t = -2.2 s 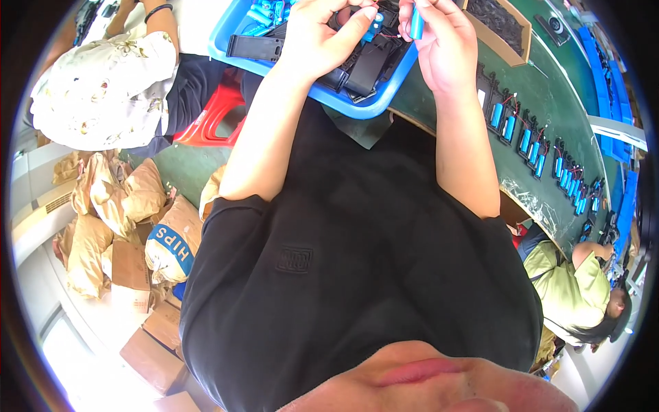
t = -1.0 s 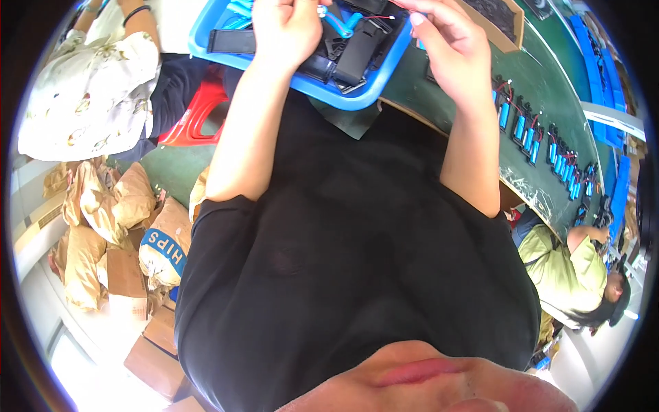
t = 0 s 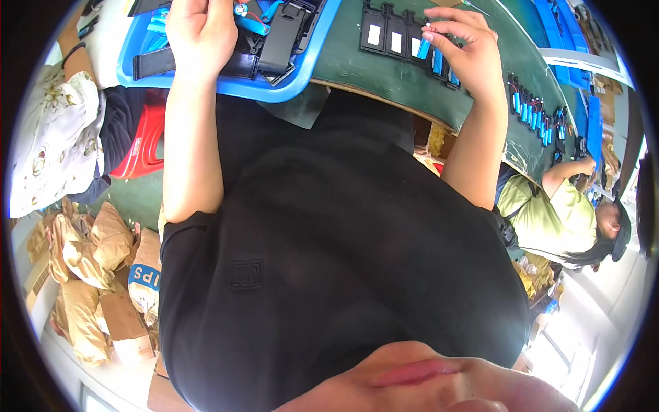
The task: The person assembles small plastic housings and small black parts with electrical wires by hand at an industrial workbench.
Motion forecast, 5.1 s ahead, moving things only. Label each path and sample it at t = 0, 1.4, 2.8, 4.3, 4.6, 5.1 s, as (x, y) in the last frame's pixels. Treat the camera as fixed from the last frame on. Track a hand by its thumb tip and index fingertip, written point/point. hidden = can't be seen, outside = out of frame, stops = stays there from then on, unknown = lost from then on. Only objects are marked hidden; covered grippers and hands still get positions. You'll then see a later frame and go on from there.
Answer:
blue battery with wires: (251, 25) (269, 24) (411, 22) (398, 43) stops
blue battery with wires: hidden hidden hidden (273, 10) (266, 25) (313, 2)
left hand: outside outside outside outside outside (300, 15)/outside
right hand: (426, 36)/(426, 25) (322, 30)/outside (421, 13)/(424, 9) (424, 21)/(421, 10) (300, 54)/(305, 7) (333, 2)/outside

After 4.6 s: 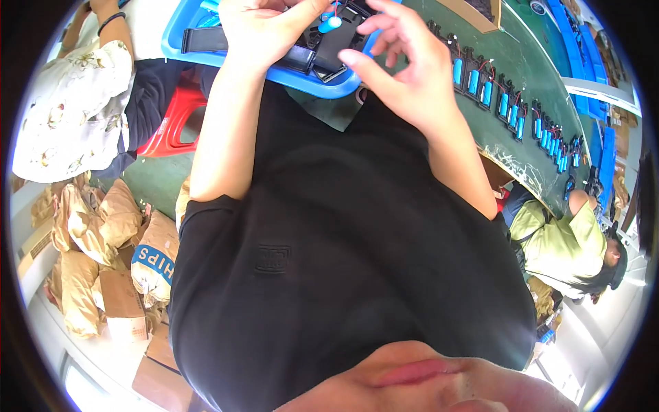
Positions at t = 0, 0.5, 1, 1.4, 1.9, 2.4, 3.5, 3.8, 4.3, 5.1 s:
blue battery with wires: (440, 61) (440, 61) (440, 61) (440, 61) (440, 61) hidden (474, 99) (501, 104) (506, 91) hidden
blue battery with wires: (329, 24) (373, 10) (428, 8) (421, 45) (425, 51) (420, 57) hidden hidden hidden hidden
black housing with white pad: (416, 46) (416, 46) (416, 46) (416, 46) (416, 46) (416, 46) (470, 91) (488, 103) (500, 107) (539, 101)
black housing with white pad: (438, 58) (438, 58) (438, 58) (438, 58) (438, 58) hidden (479, 91) (498, 97) (503, 88) (519, 78)
black housing with white pad: (458, 74) (458, 74) (458, 74) (458, 74) (458, 74) (458, 74) (458, 74) (458, 74) (458, 74) (482, 82)
black housing with blue battery: (457, 69) hidden hidden hidden hidden hidden hidden hidden (504, 109) (520, 107)
left hand: outside (360, 20)/outside (369, 26)/(370, 1) (344, 4)/outside (345, 5)/outside (343, 5)/outside (308, 1)/outside outside (463, 133)/(483, 108) (509, 119)/(530, 85)
right hand: (354, 57)/(365, 13) (390, 14)/(388, 2) (446, 8)/outside (431, 36)/(431, 27) (431, 39)/(432, 29) (425, 46)/(426, 40) (458, 111)/(458, 91) (487, 131)/(498, 108) (510, 123)/(521, 115) (542, 127)/(555, 135)

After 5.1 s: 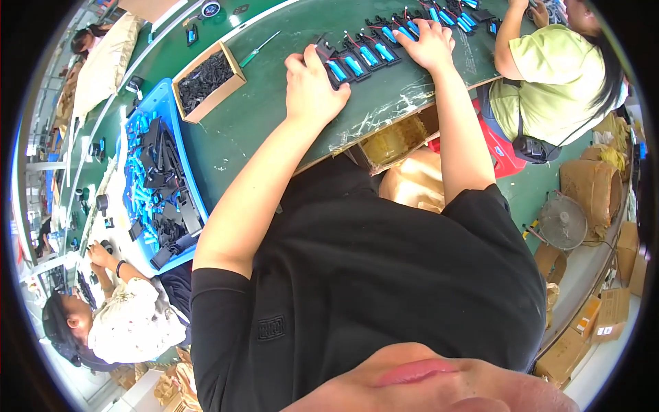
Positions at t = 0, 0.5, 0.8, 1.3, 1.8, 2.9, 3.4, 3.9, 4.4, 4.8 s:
black housing with white pad: (323, 49) (304, 43) (311, 42) (299, 44) (309, 47) (313, 48) (314, 51) (337, 46) (334, 54) (337, 58)
black housing with white pad: (288, 69) (294, 50) (297, 35) (279, 46) hidden hidden hidden hidden hidden hidden
black housing with white pad: (336, 70) (325, 65) (324, 56) hidden hidden (313, 105) (313, 105) hidden hidden hidden
black housing with blue battery: (353, 65) (353, 65) (353, 65) (319, 89) (286, 105) stops
black housing with blue battery: (369, 56) (369, 56) (367, 49) (356, 52) (350, 60) (345, 88) stops
black housing with blue battery: (384, 50) hidden hidden hidden (367, 45) (366, 33) (369, 59) (366, 80) (366, 80) (379, 77)
left hand: (344, 86)/(311, 48) (336, 78)/(306, 41) (327, 66)/(318, 43) (319, 59)/(308, 47) (322, 60)/(310, 46) (299, 50)/(297, 43) (305, 49)/(300, 41) (340, 70)/(337, 55) (346, 78)/(341, 65) (340, 73)/(341, 68)
right hand: (396, 34)/(417, 18) (372, 50)/(394, 41) (336, 73)/(372, 35) (346, 66)/(372, 32) (356, 66)/(365, 40) (377, 32)/(349, 5) (358, 48)/(340, 34) (348, 33)/(339, 25) (345, 34)/(355, 23) (368, 73)/(375, 48)

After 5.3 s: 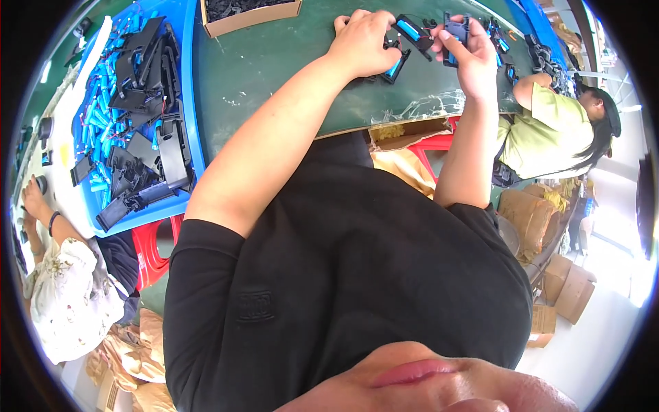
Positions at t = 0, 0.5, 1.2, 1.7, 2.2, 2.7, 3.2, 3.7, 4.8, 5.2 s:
black housing with white pad: (414, 34) (402, 53) (402, 38) (408, 36) (412, 46) (389, 20) (406, 23) (459, 42) hidden hidden
black housing with blue battery: (376, 62) (376, 62) (376, 62) (376, 62) (376, 62) (376, 62) (376, 62) (376, 62) (400, 72) (395, 72)
black housing with blue battery: (394, 67) (394, 67) (394, 67) (394, 67) (394, 67) (394, 67) (394, 67) (394, 67) (408, 73) (400, 71)
black housing with blue battery: (454, 40) (458, 34) (439, 47) (439, 50) (439, 52) (490, 39) hidden hidden hidden hidden
left hand: (389, 49)/(396, 21) (408, 61)/(429, 26) (405, 42)/(403, 19) (413, 44)/(410, 29) (402, 48)/(419, 27) (400, 32)/outside (405, 40)/outside (366, 10)/outside outside outside
right hand: (446, 33)/(452, 20) (461, 25)/(462, 13) (434, 35)/(438, 24) (437, 32)/(439, 24) (451, 31)/(441, 29) (491, 29)/(491, 30) (397, 27)/(406, 13) (449, 39)/(468, 33) (393, 79)/(416, 45) (388, 83)/(400, 53)

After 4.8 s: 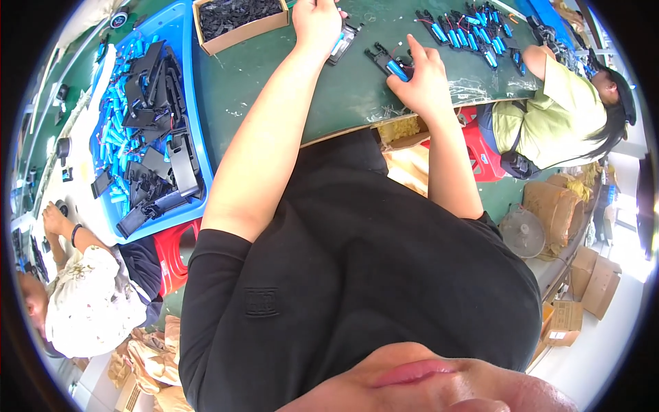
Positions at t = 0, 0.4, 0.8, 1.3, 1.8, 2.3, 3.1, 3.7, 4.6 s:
black housing with white pad: (343, 43) (343, 43) (343, 43) (342, 42) (340, 42) (370, 17) hidden hidden hidden
black housing with blue battery: (390, 66) (386, 66) (387, 65) (470, 7) hidden hidden hidden hidden hidden
black housing with blue battery: (407, 67) (398, 65) (395, 61) hidden hidden hidden hidden hidden hidden
empty black plastic housing: hidden hidden hidden hidden hidden hidden hidden (160, 79) (335, 76)
left hand: outside outside outside outside outside (373, 20)/outside (151, 132)/(151, 116) (157, 109)/(152, 97) (186, 165)/(155, 150)
right hand: (393, 75)/(411, 37) (388, 80)/(396, 48) (388, 78)/(396, 50) (471, 12)/outside (351, 49)/(333, 29) (379, 8)/outside (462, 6)/(471, 3) (386, 7)/outside (336, 68)/(321, 47)

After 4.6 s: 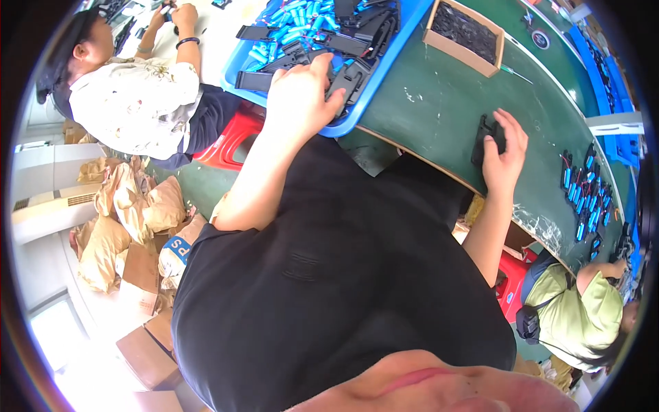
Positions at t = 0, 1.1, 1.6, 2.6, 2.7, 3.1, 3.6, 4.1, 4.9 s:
empty black plastic housing: (486, 142) (478, 133) stops
empty black plastic housing: hidden (344, 105) (420, 104) (463, 124) stops
empty black plastic housing: hidden hidden hidden (380, 76) (396, 99) (425, 117) (430, 122) (452, 116) (451, 120)
empty black plastic housing: hidden hidden hidden hidden hidden (351, 81) (351, 81) (351, 81) (361, 69)
left hand: (340, 91)/(330, 57) (351, 115)/(348, 94) (402, 124)/(409, 112) (361, 103)/(360, 93) (373, 110)/(371, 100) (404, 130)/(414, 114) (426, 124)/(431, 120) (439, 144)/(453, 132) (342, 91)/(355, 68)
right hand: (492, 138)/(495, 115) (479, 127)/(486, 110) (470, 137)/(479, 110) (463, 140)/(472, 109) (462, 141)/(471, 110) (461, 141)/(472, 109) (460, 143)/(473, 111) (460, 142)/(478, 106) (462, 139)/(480, 106)

